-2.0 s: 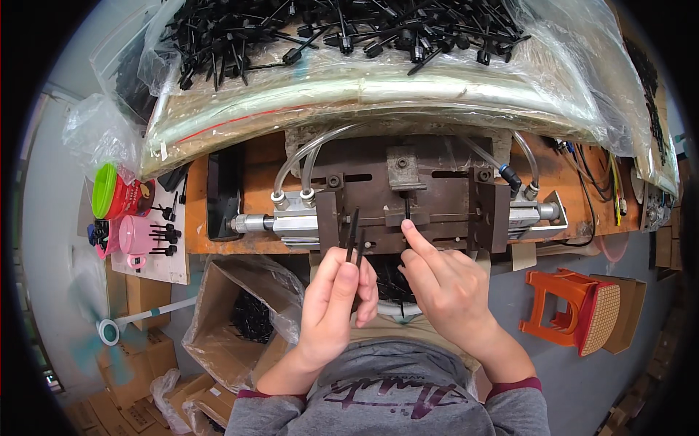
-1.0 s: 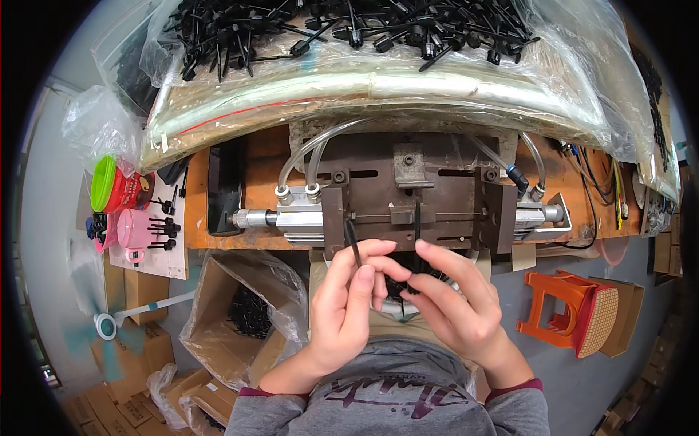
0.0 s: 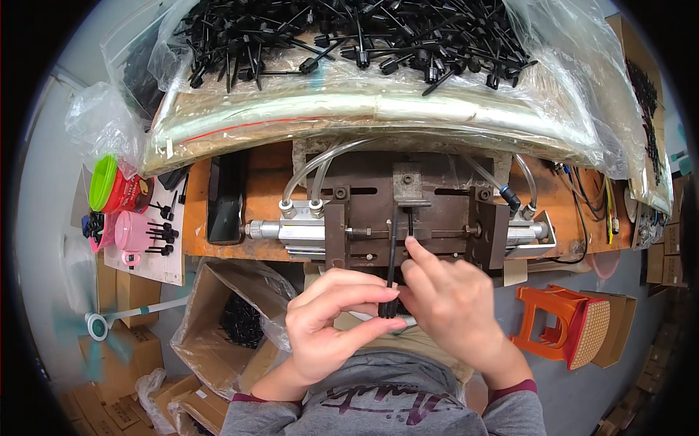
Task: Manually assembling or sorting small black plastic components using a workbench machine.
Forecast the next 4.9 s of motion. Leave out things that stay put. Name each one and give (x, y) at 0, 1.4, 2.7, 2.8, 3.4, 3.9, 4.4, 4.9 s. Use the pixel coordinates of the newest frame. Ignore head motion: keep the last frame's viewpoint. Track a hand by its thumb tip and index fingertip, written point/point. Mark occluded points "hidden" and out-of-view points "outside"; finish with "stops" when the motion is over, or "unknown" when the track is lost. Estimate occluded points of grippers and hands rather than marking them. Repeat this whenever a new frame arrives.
black plastic stake: (391, 267) (411, 218) hidden hidden hidden hidden hidden hidden
bunch of black plastic stakes: hidden (450, 55) (508, 227) (509, 230) (503, 260) (489, 269) (439, 289) (461, 258)
black plastic stake: hidden hidden (403, 282) (403, 271) (410, 242) (410, 224) (411, 231) hidden
left hand: (393, 320)/(389, 283) (404, 280)/(408, 268) (406, 313)/(406, 280) (407, 311)/(405, 280) (402, 290)/(407, 272) (404, 285)/(411, 266) (424, 315)/(428, 283) (404, 288)/(413, 267)
right hand: (412, 285)/(416, 269) (449, 55)/(439, 34) (481, 227)/(503, 203) (484, 229)/(505, 207) (482, 260)/(505, 242) (476, 270)/(494, 256) (433, 300)/(439, 284) (457, 272)/(465, 260)

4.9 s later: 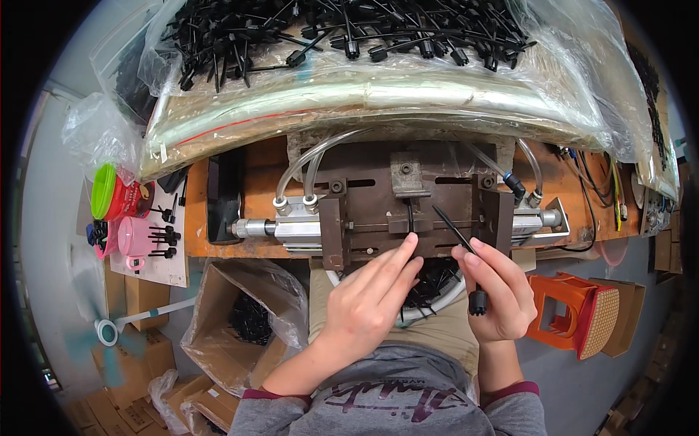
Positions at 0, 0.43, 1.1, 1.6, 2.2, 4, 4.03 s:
bunch of black plastic stakes: (465, 251) (469, 246) (435, 242) hidden hidden hidden hidden
black plastic stake: (411, 219) (411, 216) (411, 236) hidden hidden hidden hidden
black plastic stake: hidden hidden hidden (411, 216) (411, 233) hidden hidden
black plastic stake: hidden hidden hidden (489, 265) (444, 293) (443, 311) (444, 310)
left hand: (408, 282)/(416, 260) (406, 278)/(413, 260) (433, 312)/(431, 286) (411, 278)/(415, 259) (427, 325)/(436, 279) (412, 362)/(421, 349) (413, 362)/(422, 349)
right hand: (462, 265)/(469, 253) (463, 263)/(469, 248) (441, 273)/(446, 251) (457, 296)/(498, 283) (423, 329)/(437, 310) (471, 272)/(456, 280) (471, 274)/(456, 281)

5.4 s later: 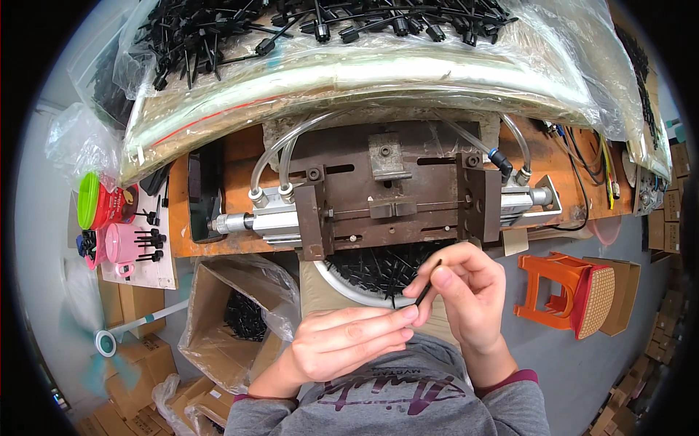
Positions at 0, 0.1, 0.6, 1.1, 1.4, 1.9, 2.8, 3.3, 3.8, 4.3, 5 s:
black plastic stake: (423, 293) (423, 291) (417, 298) hidden hidden hidden hidden hidden hidden (393, 243) (393, 198)
left hand: (402, 345)/(406, 328) (401, 345)/(404, 327) (396, 339)/(405, 323) (390, 323)/(395, 311) (398, 321)/(406, 315) (416, 334)/(430, 327) (523, 355)/(541, 356) (543, 321)/(564, 318) (451, 340)/(469, 330) (400, 305)/(399, 287) (399, 260)/(399, 246)
right hand: (434, 270)/(425, 266) (431, 273)/(423, 267) (422, 283)/(423, 271) (419, 273)/(420, 267) (427, 275)/(427, 270) (452, 287)/(450, 277) (509, 259)/(499, 254) (483, 223)/(475, 225) (374, 288)/(375, 287) (390, 307)/(393, 304) (389, 314)/(390, 311)

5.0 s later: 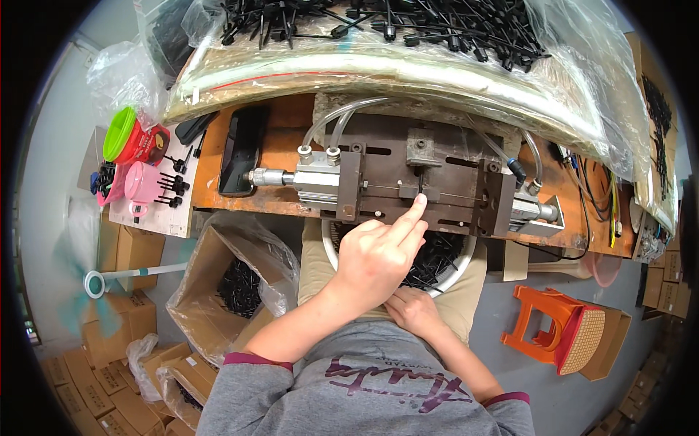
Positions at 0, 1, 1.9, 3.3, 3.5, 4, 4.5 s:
bunch of black plastic stakes: hidden hidden hidden hidden (457, 35) (490, 34) (470, 197)
left hand: (415, 243)/(418, 228) (425, 270)/(431, 231) (395, 278)/(400, 243) (382, 308)/(397, 308) (380, 306)/(393, 303) (388, 311)/(406, 306) (417, 268)/(431, 239)
right hand: (389, 304)/(389, 302) (466, 207)/(465, 195) (381, 215)/(382, 199) (452, 47)/(453, 16) (469, 52)/(467, 27) (478, 35)/(489, 39) (433, 197)/(435, 210)

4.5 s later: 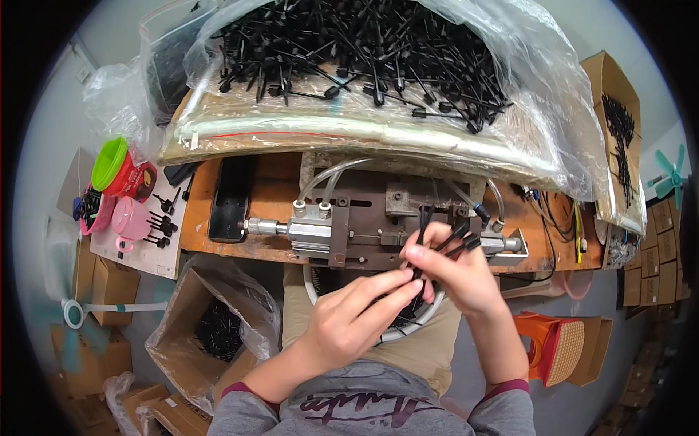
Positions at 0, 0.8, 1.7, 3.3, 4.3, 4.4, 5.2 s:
bunch of black plastic stakes: (442, 242) (479, 280) (463, 278) hidden hidden hidden hidden
black plastic stake: (419, 245) (399, 233) (399, 247) hidden hidden hidden hidden
black plastic stake: hidden hidden (427, 314) (397, 233) hidden hidden hidden
black plastic stake: hidden hidden hidden (467, 307) (409, 239) (404, 238) (398, 243)
left hand: (400, 305)/(412, 279) (394, 288)/(397, 273) (412, 323)/(423, 303) (393, 285)/(394, 271) (401, 322)/(390, 294) (395, 318)/(386, 295) (370, 301)/(390, 313)
right hand: (412, 245)/(414, 255) (443, 287)/(444, 274) (431, 290)/(433, 292) (432, 317)/(456, 263) (406, 289)/(413, 279) (404, 288)/(410, 278) (398, 283)/(398, 272)

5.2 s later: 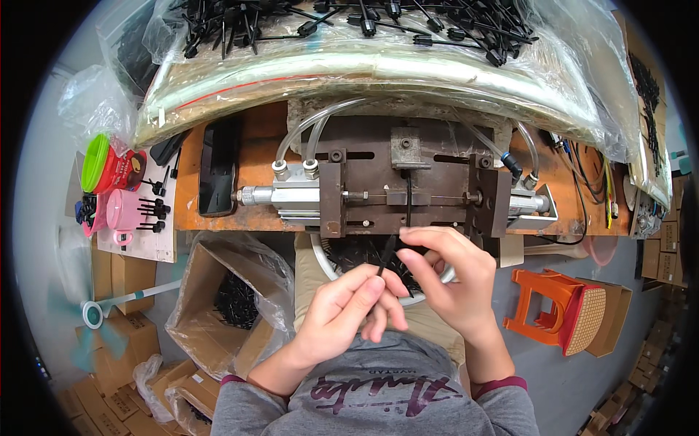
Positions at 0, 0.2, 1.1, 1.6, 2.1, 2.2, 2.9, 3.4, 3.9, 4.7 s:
black plastic stake: (384, 262) (400, 280) (377, 286) (374, 303) (398, 307) (395, 307) (426, 289) (437, 291) stops
left hand: (374, 278)/(400, 290) (388, 287)/(414, 305) (414, 291)/(417, 289) (407, 298)/(413, 290) (416, 287)/(420, 278) (413, 291)/(415, 285) (402, 333)/(416, 295) (412, 349)/(417, 327) stops
right hand: (410, 253)/(409, 239) (414, 263)/(399, 250) (415, 278)/(412, 268) (453, 253)/(453, 246) (425, 267)/(426, 261) (435, 262)/(432, 259) (463, 242)/(442, 249) (469, 245)/(445, 255) (465, 244)/(441, 251) (460, 257)/(439, 257)

